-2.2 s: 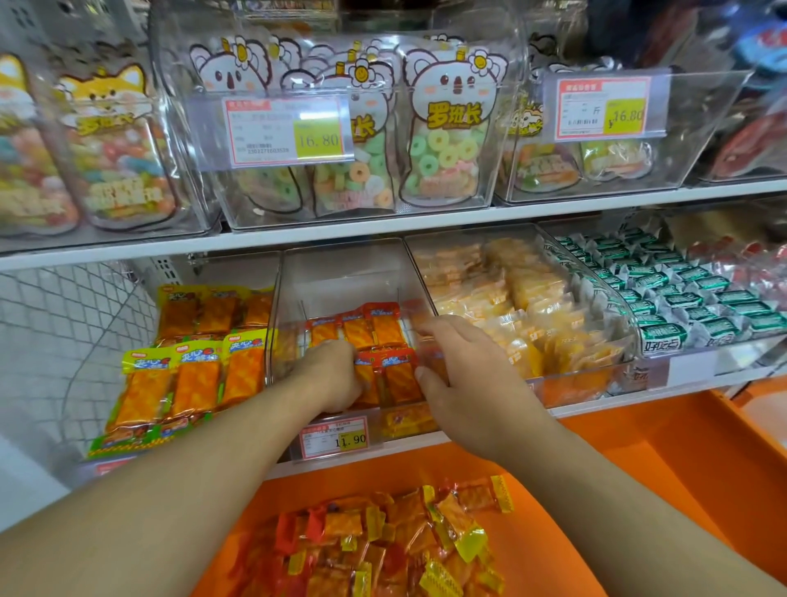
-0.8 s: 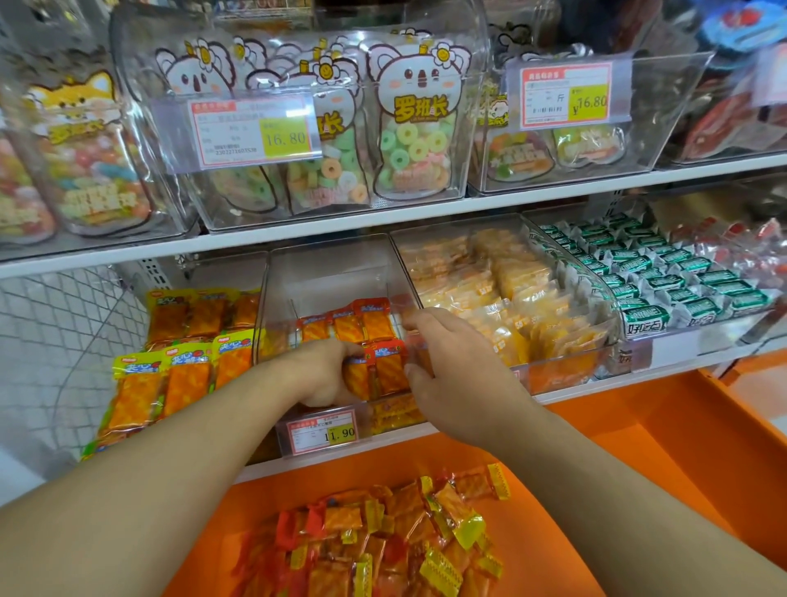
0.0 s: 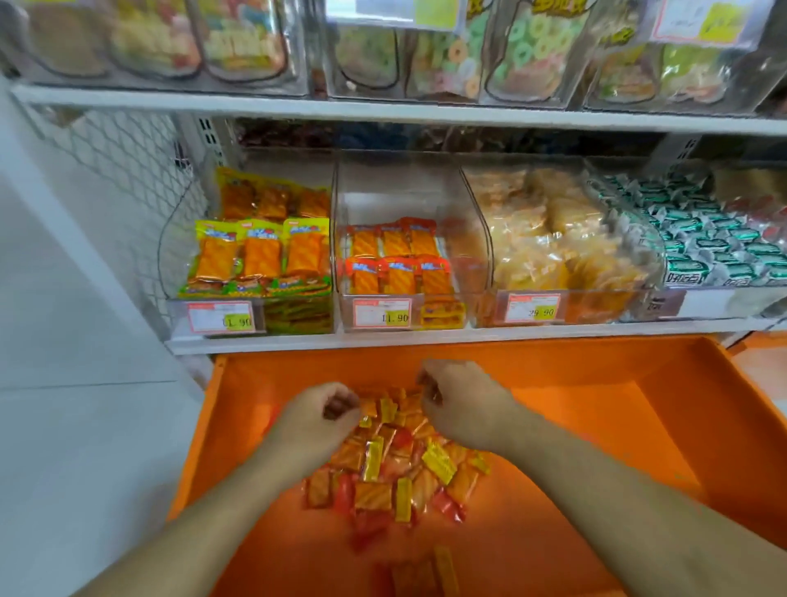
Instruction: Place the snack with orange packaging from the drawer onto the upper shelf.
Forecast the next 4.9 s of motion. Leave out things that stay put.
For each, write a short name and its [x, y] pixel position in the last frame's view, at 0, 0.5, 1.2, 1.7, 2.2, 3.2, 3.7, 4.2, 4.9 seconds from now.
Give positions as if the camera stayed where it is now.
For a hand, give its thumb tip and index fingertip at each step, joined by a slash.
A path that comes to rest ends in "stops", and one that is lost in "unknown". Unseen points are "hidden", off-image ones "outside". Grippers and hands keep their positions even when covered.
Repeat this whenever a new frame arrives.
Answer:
stack of orange snack packets with red tops: hidden hidden [375, 419] [372, 392] [378, 356] [352, 373] [341, 379] [342, 356] [381, 222]
left hand: [358, 415]/[362, 412] [345, 465]/[352, 440] [345, 433]/[339, 426] [307, 421]/[352, 385] [322, 350]/[335, 301] [343, 388]/[348, 341] [329, 359]/[321, 331] [332, 349]/[345, 322] [337, 294]/[341, 234]
right hand: [427, 396]/[425, 390] [415, 437]/[411, 391] [443, 406]/[429, 409] [444, 360]/[431, 369] [419, 324]/[416, 324] [377, 347]/[376, 344] [349, 377]/[360, 361] [352, 348]/[381, 373] [385, 221]/[397, 216]

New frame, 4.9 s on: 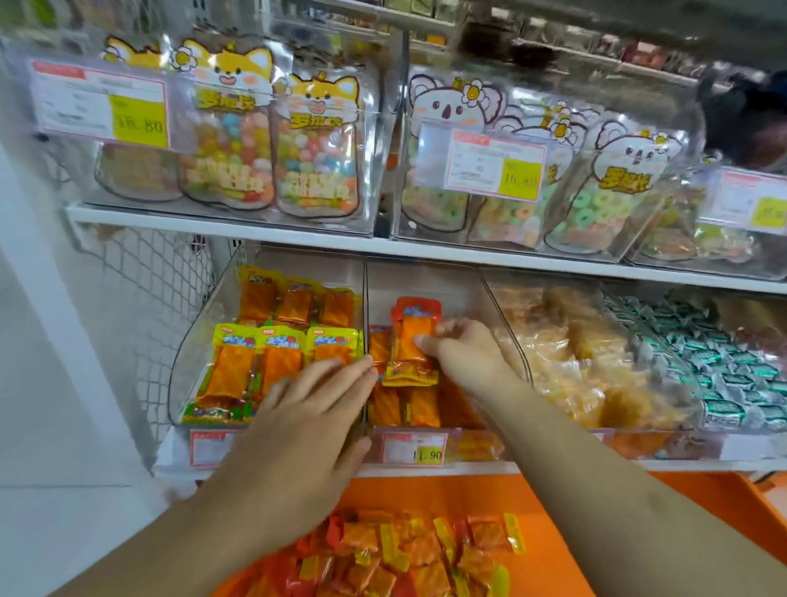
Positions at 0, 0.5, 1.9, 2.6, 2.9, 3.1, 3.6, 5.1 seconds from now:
stack of orange snack packets with red tops: [413, 341] [385, 330] [385, 338] stops
stack of orange snack packets with red tops: hidden hidden hidden hidden hidden [350, 588] [388, 581] [462, 364]
left hand: [373, 435]/[380, 363] [350, 438]/[366, 379] outside/[330, 561] outside/[250, 579] outside outside outside/[394, 573] [468, 366]/[464, 359]
right hand: [416, 340]/[428, 334] [382, 329]/[399, 332] outside [365, 584]/[355, 533] [377, 578]/[370, 560] [402, 574]/[383, 571] [459, 581]/[445, 577] [532, 414]/[523, 361]

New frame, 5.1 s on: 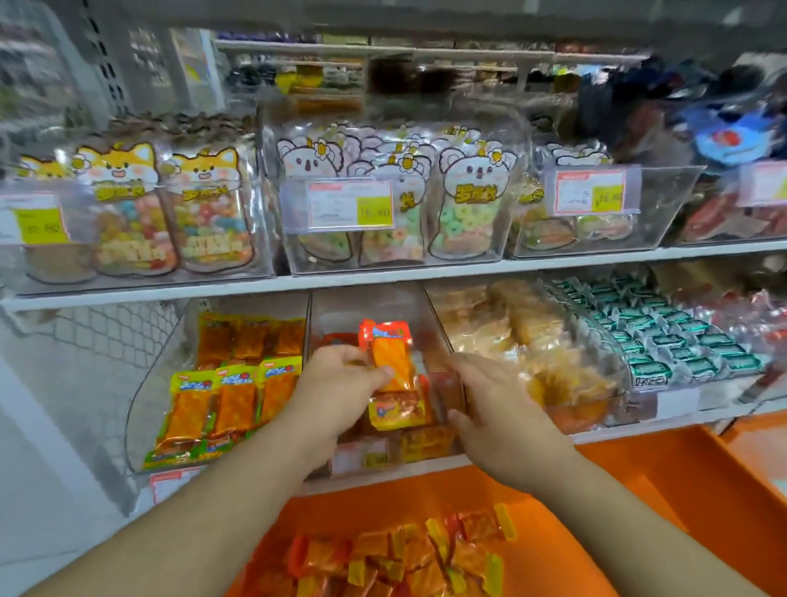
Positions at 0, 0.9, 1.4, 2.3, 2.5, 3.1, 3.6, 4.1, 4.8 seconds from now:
stack of orange snack packets with red tops: [392, 372] [401, 352] stops
stack of orange snack packets with red tops: hidden hidden hidden hidden hidden hidden [366, 542] [338, 516] [325, 511]
left hand: [391, 373]/[387, 368] [417, 375]/[396, 345] [416, 369]/[395, 337] outside/[341, 596] [322, 588]/[325, 539] [312, 571]/[316, 565] [297, 537]/[295, 550] [284, 533]/[302, 515] [305, 528]/[307, 482]
right hand: [451, 407]/[441, 360] [458, 393]/[448, 340] [455, 397]/[446, 343] outside/[414, 574] [388, 596]/[389, 546] [377, 569]/[374, 564] [457, 522]/[458, 549] [425, 493]/[415, 509] [367, 493]/[331, 493]

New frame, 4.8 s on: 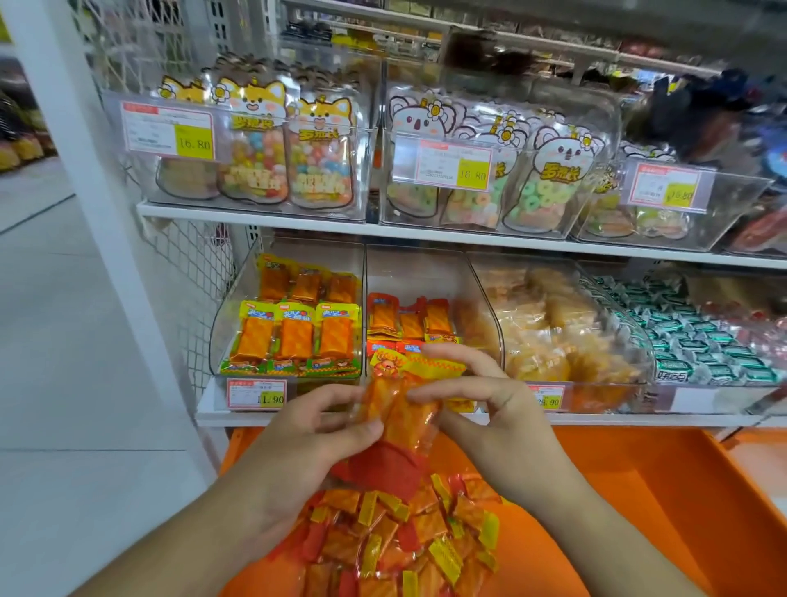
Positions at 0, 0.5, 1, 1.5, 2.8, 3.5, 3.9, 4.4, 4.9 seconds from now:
stack of orange snack packets with red tops: [398, 418] [407, 439] [391, 451] [383, 424] [414, 308] [411, 316] stops
left hand: [384, 427]/[379, 397] [396, 417]/[392, 408] [395, 432]/[375, 402] [384, 435]/[382, 394] [421, 306]/[404, 302] [426, 339]/[407, 311] [426, 334]/[405, 305] [434, 338]/[406, 306] [446, 338]/[424, 294]
right hand: [431, 412]/[411, 402] [426, 421]/[432, 384] [412, 445]/[407, 413] [387, 444]/[406, 461] [498, 357]/[490, 322] [498, 360]/[489, 326] [498, 362]/[490, 325] [498, 362]/[490, 323] [501, 364]/[491, 330]

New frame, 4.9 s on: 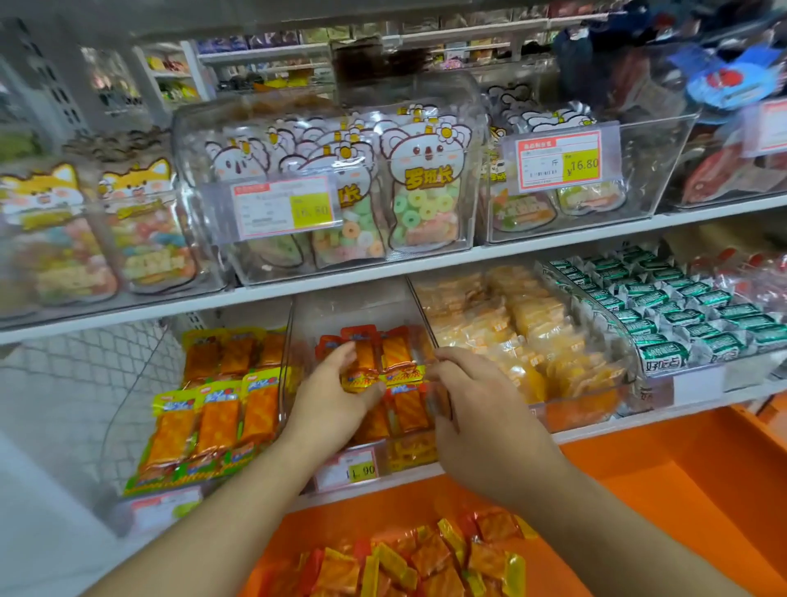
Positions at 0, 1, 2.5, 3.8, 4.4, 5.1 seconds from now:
stack of orange snack packets with red tops: hidden hidden [272, 550] [278, 549] [348, 380] [328, 413]
left hand: [386, 383]/[356, 336] [335, 584]/[333, 537] [225, 539]/[258, 549] [276, 572]/[272, 514] [289, 454]/[266, 376] [277, 474]/[264, 392]
right hand: [440, 409]/[424, 368] [431, 580]/[414, 531] [339, 529]/[336, 502] [300, 556]/[312, 561] [341, 380]/[363, 373] [342, 430]/[352, 404]

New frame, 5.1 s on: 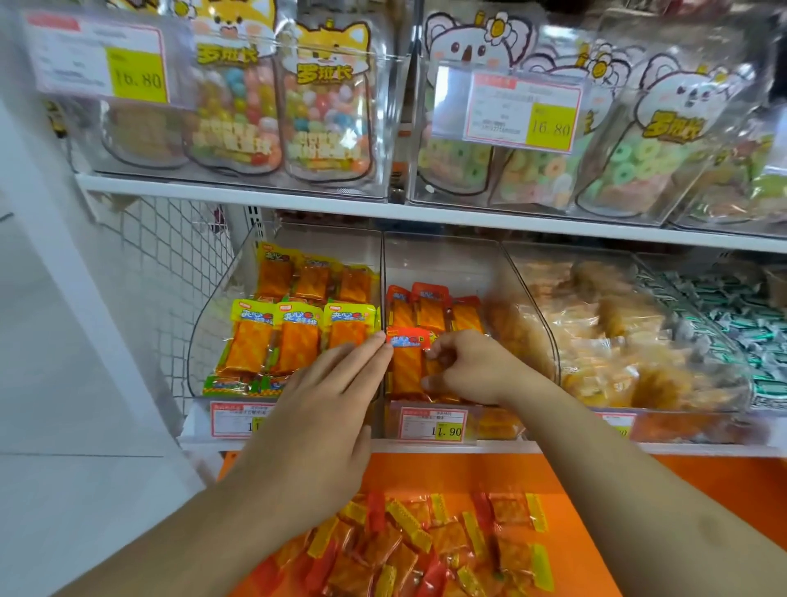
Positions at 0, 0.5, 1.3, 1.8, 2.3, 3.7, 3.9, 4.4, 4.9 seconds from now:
stack of orange snack packets with red tops: hidden hidden hidden hidden [351, 553] [396, 545] [405, 521] [420, 535] [391, 546]
left hand: [378, 413]/[391, 325] [378, 414]/[391, 326] [338, 558]/[348, 540] [301, 563]/[304, 498] [306, 546]/[307, 536] [406, 500]/[422, 503] [405, 534]/[415, 503] [433, 545]/[428, 499] [417, 493]/[385, 456]
right hand: [420, 385]/[429, 362] [415, 397]/[415, 335] [390, 593]/[386, 559] [367, 589]/[375, 533] [361, 588]/[365, 576] [460, 537]/[438, 513] [467, 508]/[425, 447] [431, 502]/[431, 463] [403, 558]/[435, 539]

